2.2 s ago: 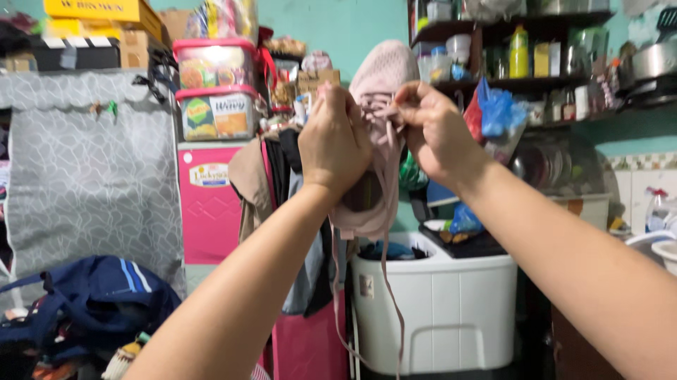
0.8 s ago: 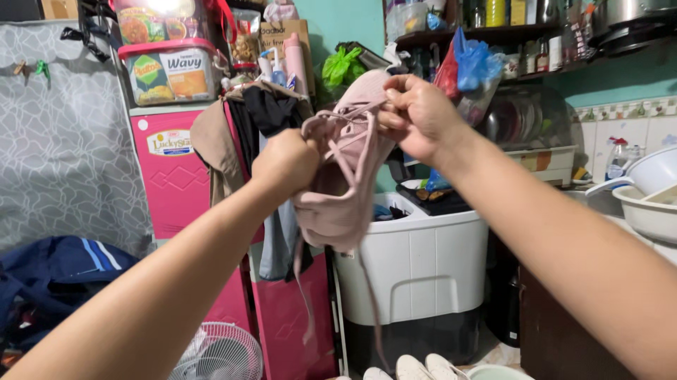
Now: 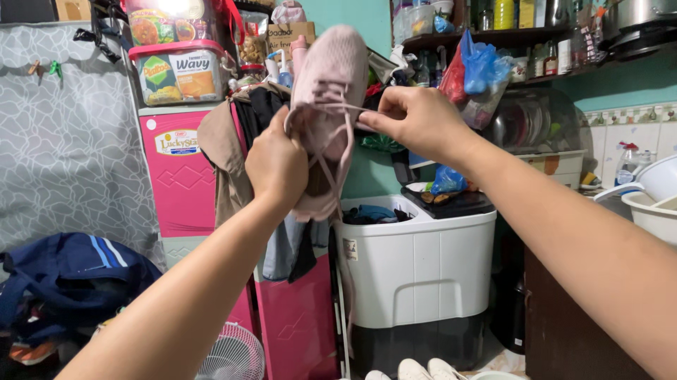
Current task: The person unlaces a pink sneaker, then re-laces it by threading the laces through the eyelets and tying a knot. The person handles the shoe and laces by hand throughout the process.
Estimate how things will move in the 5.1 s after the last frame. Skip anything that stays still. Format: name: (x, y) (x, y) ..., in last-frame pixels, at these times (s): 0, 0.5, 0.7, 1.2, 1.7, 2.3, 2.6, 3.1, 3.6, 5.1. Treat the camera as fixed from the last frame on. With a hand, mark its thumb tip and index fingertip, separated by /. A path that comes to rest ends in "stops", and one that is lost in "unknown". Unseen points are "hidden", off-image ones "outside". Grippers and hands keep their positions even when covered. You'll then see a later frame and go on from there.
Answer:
pink sneaker: (326, 125) (320, 123) (319, 130) (327, 131) (326, 135) (292, 140) (316, 124) (354, 106) (366, 130) (356, 147)
pink shoelace: (338, 112) (339, 97) (344, 107) (350, 106) (352, 118) (325, 122) (323, 124) (363, 91) (366, 96) (351, 125)
left hand: (294, 124)/(289, 108) (287, 120)/(286, 111) (287, 123)/(288, 117) (294, 134)/(294, 120) (295, 136)/(293, 121) (266, 148)/(259, 130) (305, 137)/(298, 127) (353, 114)/(349, 106) (351, 116)/(352, 107) (290, 112)/(309, 136)
right hand: (373, 120)/(391, 121) (397, 66)/(389, 86) (403, 85)/(415, 92) (436, 59)/(441, 73) (453, 89)/(464, 82) (449, 101)/(469, 92) (334, 152)/(353, 142) (388, 97)/(392, 91) (390, 106)/(393, 97) (396, 134)/(401, 133)

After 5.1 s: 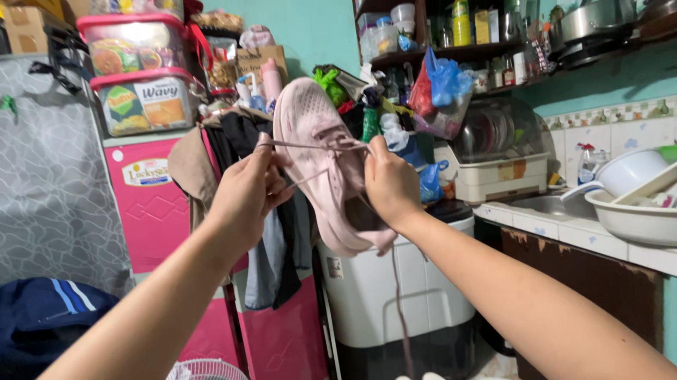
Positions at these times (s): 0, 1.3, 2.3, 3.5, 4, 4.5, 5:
pink sneaker: (330, 169) (350, 175) (331, 191) (345, 338) outside outside outside
pink shoelace: (323, 150) (332, 174) (337, 193) (348, 305) outside outside outside
left hand: (260, 141)/(281, 163) (267, 193)/(263, 185) (350, 244)/(314, 209) (323, 353)/(309, 349) outside outside outside
right hand: (369, 154)/(374, 152) (385, 156)/(391, 153) (369, 193)/(371, 187) (371, 325)/(376, 316) outside outside outside

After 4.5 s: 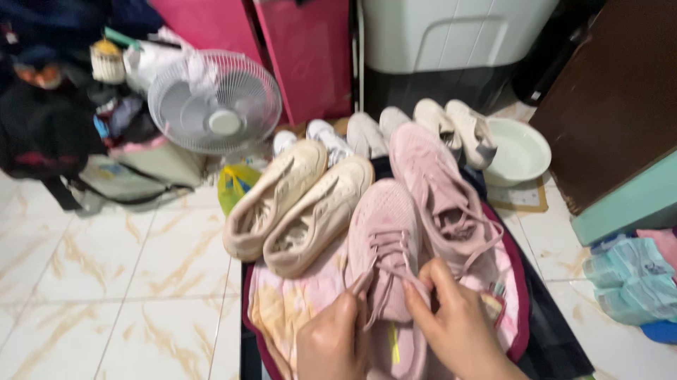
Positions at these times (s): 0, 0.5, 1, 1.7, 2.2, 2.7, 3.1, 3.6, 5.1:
pink sneaker: (387, 274) (385, 293) (384, 295) (389, 296) (387, 284) stops
pink shoelace: (389, 262) (387, 270) (390, 283) (388, 260) (385, 249) (386, 259) (388, 258) (390, 261) (382, 249)
left hand: (364, 303)/(363, 299) (365, 314)/(359, 312) (393, 334)/(374, 335) (373, 265)/(367, 254) (375, 257)/(373, 241) (377, 267)/(370, 256) (373, 266)/(365, 262) (375, 270)/(366, 258) (353, 257)/(340, 237)
right hand: (408, 287)/(425, 287) (406, 290)/(425, 289) (432, 328)/(445, 330) (402, 264)/(403, 257) (400, 253)/(403, 246) (403, 268)/(404, 261) (403, 265)/(407, 258) (408, 265)/(406, 255) (406, 259)/(414, 261)

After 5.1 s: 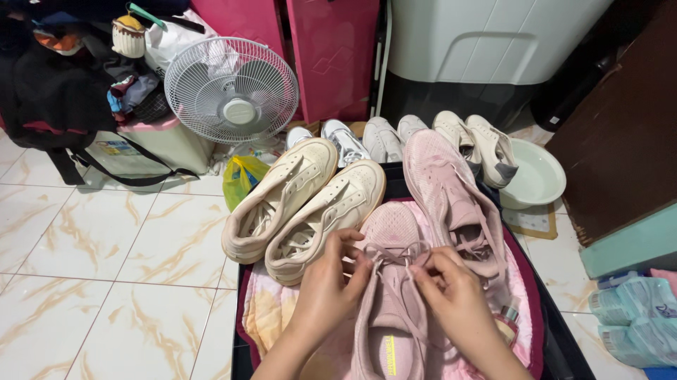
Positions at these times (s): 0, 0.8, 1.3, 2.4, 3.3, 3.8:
pink shoelace: (395, 256) (395, 257) (394, 258) (398, 260) (399, 258) (367, 253)
left hand: (364, 262)/(353, 239) (362, 268)/(358, 259) (356, 274)/(357, 258) (366, 273)/(360, 263) (364, 270)/(356, 263) (216, 213)/(212, 216)
right hand: (418, 270)/(425, 273) (424, 277)/(425, 270) (440, 277)/(438, 258) (423, 281)/(426, 271) (439, 289)/(429, 268) (426, 296)/(432, 293)

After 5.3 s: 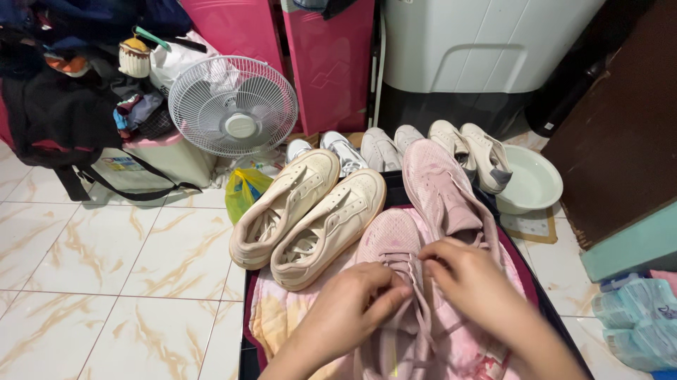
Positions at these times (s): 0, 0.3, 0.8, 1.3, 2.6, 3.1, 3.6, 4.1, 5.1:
pink shoelace: (407, 274) (399, 272) (400, 267) (396, 261) (391, 258) (392, 254) (392, 254) (395, 253) (405, 257)
left hand: (397, 288)/(389, 286) (385, 270)/(374, 263) (386, 257)/(378, 252) (375, 251)/(364, 246) (366, 257)/(361, 245) (370, 260)/(357, 249) (358, 252)/(356, 248) (326, 234)/(327, 238) (374, 266)/(373, 254)
right hand: (425, 266)/(420, 252) (412, 266)/(415, 260) (415, 251)/(420, 247) (417, 251)/(422, 251) (417, 259)/(417, 256) (419, 262)/(420, 255) (423, 256)/(424, 257) (471, 252)/(467, 248) (429, 275)/(428, 261)

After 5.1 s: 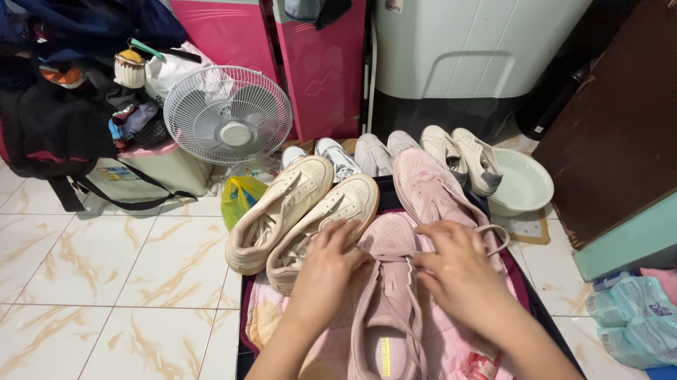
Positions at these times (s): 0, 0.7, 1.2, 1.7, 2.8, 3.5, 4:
pink shoelace: (397, 261) (445, 250) (382, 254) (364, 254) (396, 278) (402, 273) (399, 265)
left hand: (366, 270)/(365, 258) (364, 273)/(361, 259) (326, 240)/(315, 230) (260, 203)/(263, 204) (386, 293)/(378, 263) (400, 338)/(386, 331) (391, 303)/(370, 291)
right hand: (420, 279)/(419, 264) (671, 197)/(644, 188) (415, 290)/(416, 287) (408, 272)/(409, 257) (419, 328)/(403, 302) (408, 252)/(402, 239) (399, 208)/(400, 200)

